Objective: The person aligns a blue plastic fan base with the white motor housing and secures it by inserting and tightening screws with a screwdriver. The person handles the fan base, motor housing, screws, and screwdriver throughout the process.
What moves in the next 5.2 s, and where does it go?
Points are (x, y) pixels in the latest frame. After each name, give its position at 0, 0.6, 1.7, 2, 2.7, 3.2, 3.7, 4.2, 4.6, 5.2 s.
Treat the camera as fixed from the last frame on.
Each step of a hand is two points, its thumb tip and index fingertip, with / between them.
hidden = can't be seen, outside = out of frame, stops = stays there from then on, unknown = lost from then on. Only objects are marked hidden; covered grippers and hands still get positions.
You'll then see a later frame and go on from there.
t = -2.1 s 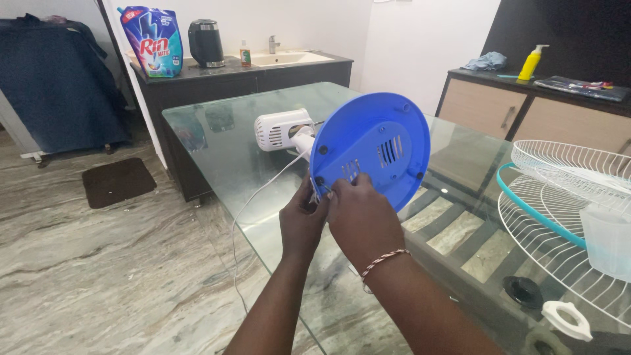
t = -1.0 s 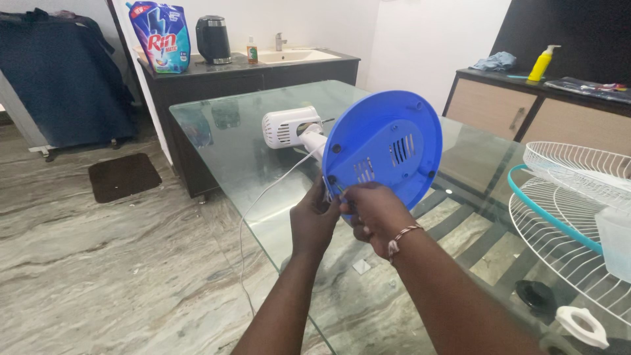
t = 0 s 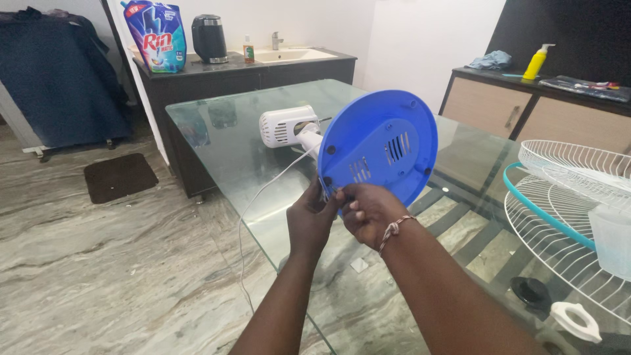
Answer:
small green screwdriver: (341, 195) hidden (356, 186) (344, 180) (356, 184) (370, 203) (428, 230) (444, 229) (447, 225) (387, 191)
right hand: (341, 190)/(343, 191) (333, 193)/(338, 194) (335, 186)/(350, 181) (325, 182)/(330, 178) (344, 185)/(341, 183) (358, 197)/(355, 195) (415, 242)/(424, 232) (435, 235)/(444, 235) (434, 231)/(446, 233) (368, 199)/(365, 199)

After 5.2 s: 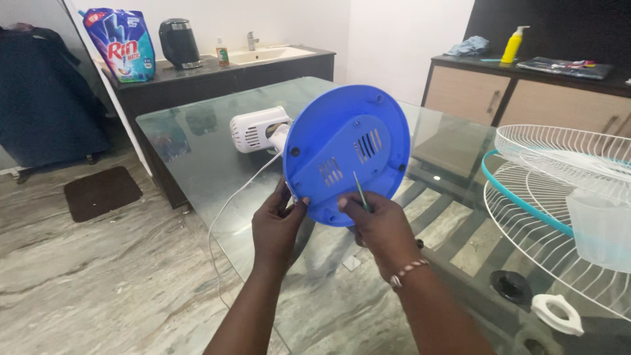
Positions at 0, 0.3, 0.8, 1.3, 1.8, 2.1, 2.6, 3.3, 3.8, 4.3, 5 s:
small green screwdriver: (362, 195) (324, 184) (323, 183) (324, 180) (322, 183) (321, 183) (323, 182) (325, 183) (322, 216) (317, 215) (316, 214)
right hand: (342, 206)/(340, 206) (304, 190)/(300, 188) (302, 186)/(301, 186) (298, 185)/(301, 187) (299, 186)/(301, 187) (298, 187)/(300, 187) (299, 184)/(301, 188) (323, 190)/(312, 182) (318, 226)/(319, 203) (314, 221)/(314, 200) (313, 223)/(314, 201)

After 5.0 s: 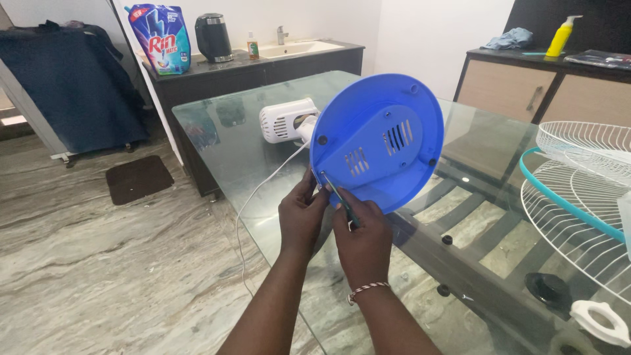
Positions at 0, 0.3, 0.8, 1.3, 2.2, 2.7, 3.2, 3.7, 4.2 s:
small green screwdriver: (342, 200) (337, 194) (328, 181) (337, 181) (334, 183) (336, 184) (328, 178) (334, 182) (334, 181)
right hand: (339, 209)/(341, 187) (336, 208)/(336, 183) (327, 184)/(332, 188) (329, 185)/(344, 180) (328, 184)/(342, 186) (339, 175)/(332, 188) (330, 184)/(342, 188) (328, 184)/(341, 185) (336, 182)/(339, 187)

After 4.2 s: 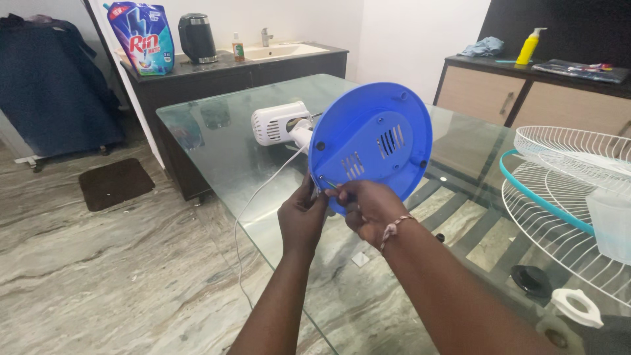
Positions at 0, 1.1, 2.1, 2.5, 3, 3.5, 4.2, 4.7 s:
table fan body with blue base and white motor housing: (365, 145) (366, 144) (378, 153) (379, 151) (369, 154) (360, 151) (351, 150) (346, 143)
small green screwdriver: (334, 184) (330, 181) (335, 186) (334, 184) (404, 192) (397, 173) (391, 176) (386, 180)
left hand: (328, 190)/(312, 169) (330, 194)/(309, 159) (337, 188)/(316, 161) (331, 189)/(315, 161) (316, 182)/(302, 162) (315, 191)/(298, 174) (292, 175)/(284, 170) (311, 163)/(287, 152)
right hand: (336, 186)/(339, 190) (334, 185)/(336, 189) (339, 187)/(339, 187) (336, 190)/(344, 186) (392, 189)/(403, 172) (383, 176)/(393, 159) (377, 178)/(386, 156) (371, 178)/(379, 155)

